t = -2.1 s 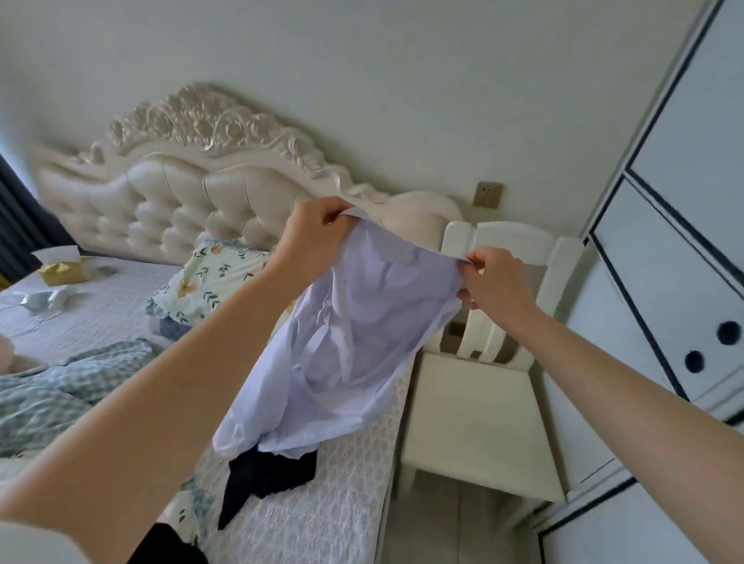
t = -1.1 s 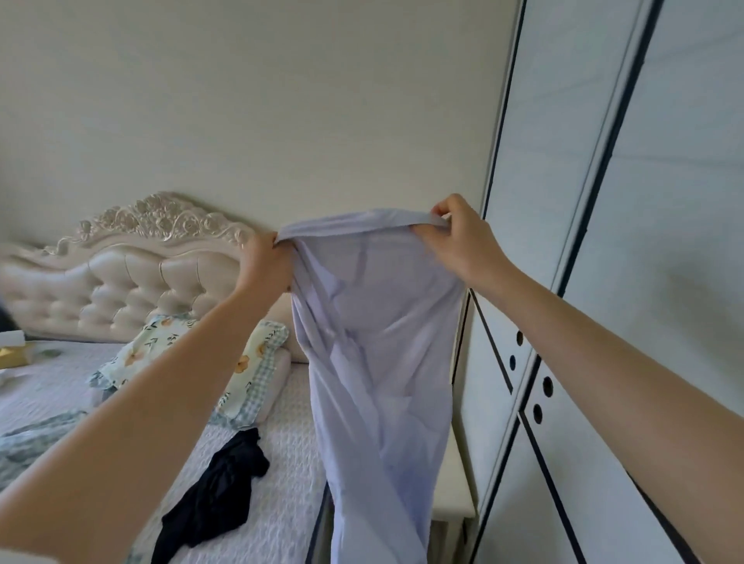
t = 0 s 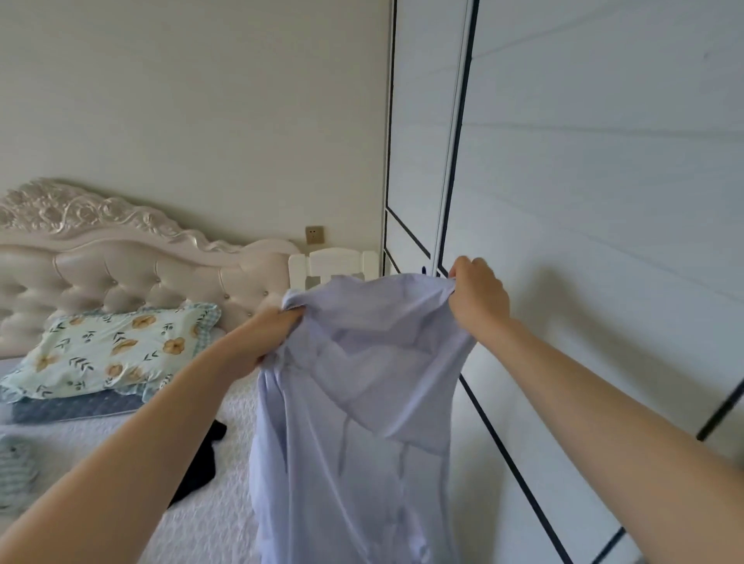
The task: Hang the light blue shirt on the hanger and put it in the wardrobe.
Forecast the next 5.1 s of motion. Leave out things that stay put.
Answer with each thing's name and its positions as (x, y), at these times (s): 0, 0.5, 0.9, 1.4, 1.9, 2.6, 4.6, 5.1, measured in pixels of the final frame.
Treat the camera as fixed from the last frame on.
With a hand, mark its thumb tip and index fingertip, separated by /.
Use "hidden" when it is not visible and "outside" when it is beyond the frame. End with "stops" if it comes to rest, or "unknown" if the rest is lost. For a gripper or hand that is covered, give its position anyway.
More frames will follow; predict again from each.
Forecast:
light blue shirt: (360, 424) (375, 560) outside outside outside outside outside outside
left hand: (307, 307)/(314, 325) (387, 318)/(398, 315) (434, 319)/(452, 319) outside/(584, 471) outside unknown
right hand: (469, 287)/(459, 273) (456, 453)/(444, 426) outside outside outside unknown

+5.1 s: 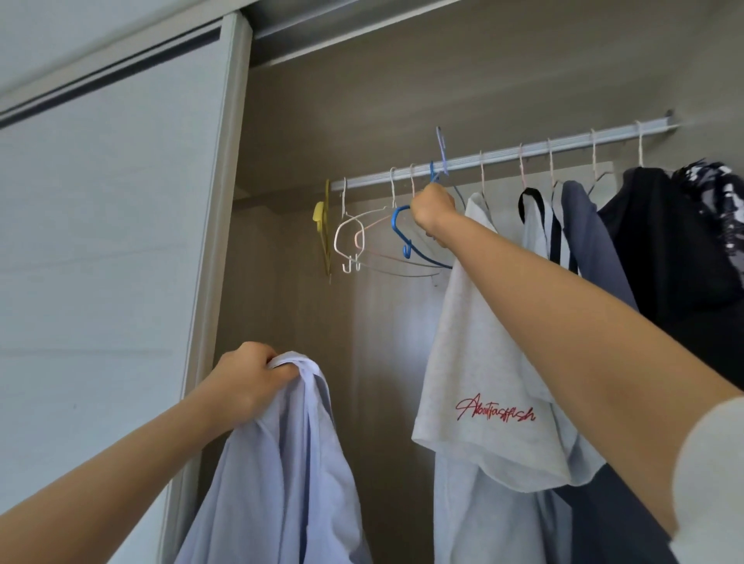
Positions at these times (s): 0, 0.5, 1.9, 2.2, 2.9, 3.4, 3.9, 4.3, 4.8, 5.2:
light blue shirt: (279, 477) outside hidden hidden hidden hidden hidden hidden hidden hidden
lavender wire hanger: (446, 206) (444, 185) outside outside hidden hidden hidden hidden hidden hidden
left hand: (296, 360)/(287, 380) (287, 403)/(276, 419) outside outside outside outside outside outside outside unknown

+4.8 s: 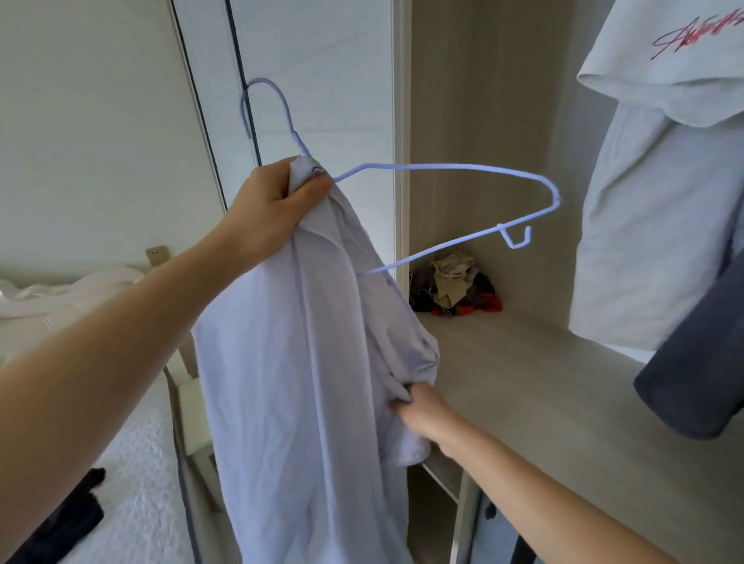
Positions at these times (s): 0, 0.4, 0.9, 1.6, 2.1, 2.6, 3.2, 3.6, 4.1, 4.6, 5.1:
light blue shirt: (312, 384) (313, 399) (351, 377) (365, 367) (402, 361) (443, 352) (448, 325) (476, 302) (555, 258) (658, 138) (662, 61)
lavender wire hanger: (355, 215) (325, 264) (349, 291) (362, 254) (423, 246) (452, 217) (490, 198) (489, 150) (578, 57) outside outside
left hand: (323, 173)/(316, 195) (296, 231)/(257, 256) (333, 263)/(306, 281) (354, 238)/(310, 249) (351, 239)/(353, 238) (420, 290)/(421, 294) (408, 183)/(389, 204) (398, 153)/(376, 176) (456, 81)/(447, 110) outside outside
right hand: (390, 396)/(391, 401) (449, 345)/(463, 351) (456, 247)/(449, 279) (444, 261)/(464, 277) (461, 229)/(477, 254) (485, 216)/(491, 242) (531, 180)/(541, 209) (615, 163)/(608, 171) outside outside outside

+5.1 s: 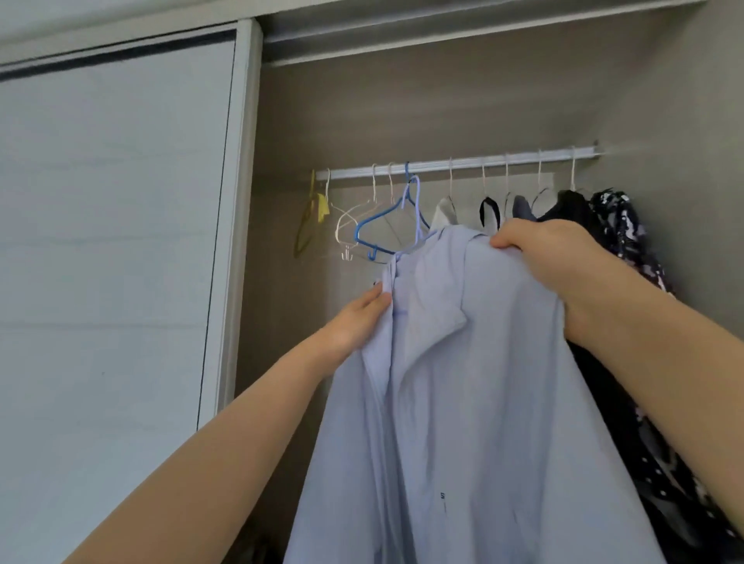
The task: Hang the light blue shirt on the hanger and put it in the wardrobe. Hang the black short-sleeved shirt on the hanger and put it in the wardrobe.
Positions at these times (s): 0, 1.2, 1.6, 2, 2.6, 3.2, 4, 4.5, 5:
light blue shirt: (459, 407) (394, 339) (395, 336) (389, 361) (383, 386) (401, 408) hidden hidden hidden
lavender wire hanger: (418, 244) (410, 199) (410, 200) (404, 217) (394, 218) hidden hidden hidden hidden
left hand: (392, 291)/(392, 281) (381, 295)/(391, 249) (397, 285)/(400, 257) (397, 304)/(392, 279) (375, 338)/(370, 307) (349, 500)/(345, 479) unknown
right hand: (485, 235)/(505, 222) (396, 192)/(400, 190) (400, 196)/(405, 193) (392, 228)/(400, 220) (378, 288)/(389, 264) (382, 472)/(379, 427) unknown

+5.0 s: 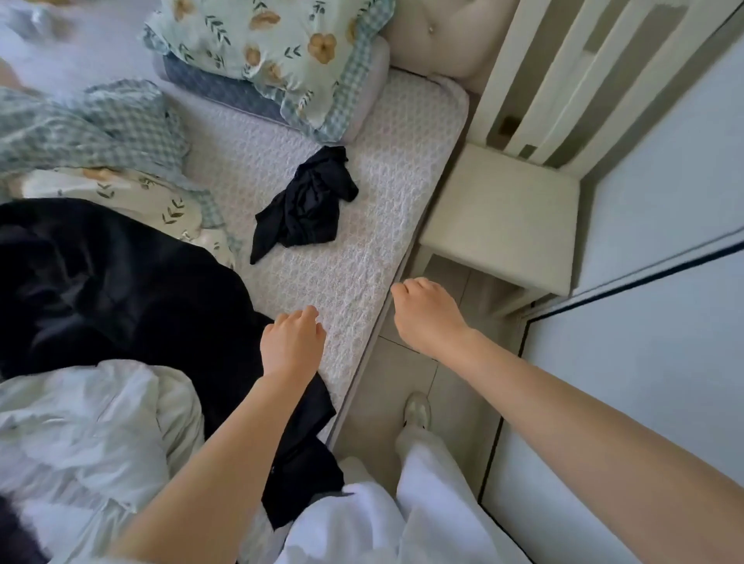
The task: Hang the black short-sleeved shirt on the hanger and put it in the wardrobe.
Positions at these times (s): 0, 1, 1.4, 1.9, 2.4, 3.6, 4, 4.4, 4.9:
black short-sleeved shirt: (306, 206) (306, 206) (308, 203) (310, 178) (351, 122) (551, 243) (621, 254) (551, 425) outside
left hand: (314, 318)/(312, 311) (319, 202)/(305, 183) (313, 199)/(311, 198) (303, 195)/(304, 191) (293, 159)/(298, 146) (608, 100)/(628, 107) outside/(728, 77) unknown
right hand: (407, 306)/(400, 298) (339, 177)/(345, 169) (346, 184)/(346, 183) (360, 132)/(360, 137) (390, 35)/(387, 29) outside (613, 321)/(606, 333) unknown

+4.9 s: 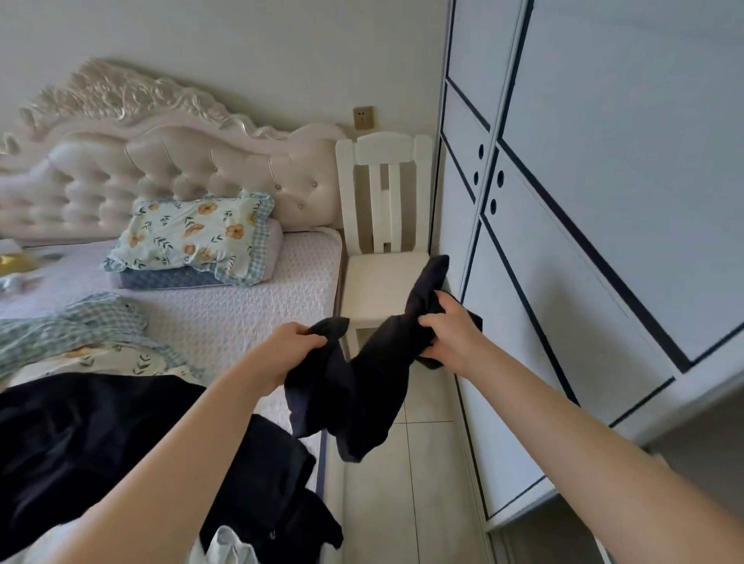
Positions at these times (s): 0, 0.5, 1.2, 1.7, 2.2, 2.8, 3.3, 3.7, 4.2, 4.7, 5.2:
black short-sleeved shirt: (372, 372) (364, 498) outside (397, 554) outside (487, 548) (534, 544) outside (699, 535) outside hidden
left hand: (326, 339)/(323, 344) (364, 374)/(368, 379) (435, 358)/(465, 379) (333, 339)/(352, 344) (518, 469)/(463, 424) (543, 245)/(526, 263) (446, 268)/(443, 260) (544, 313)/(529, 305) (644, 232)/(616, 248) outside unknown
right hand: (418, 322)/(425, 290) (364, 433)/(329, 406) (481, 467)/(478, 419) (532, 404)/(514, 408) (498, 408)/(491, 401) (611, 479)/(611, 476) outside outside outside unknown

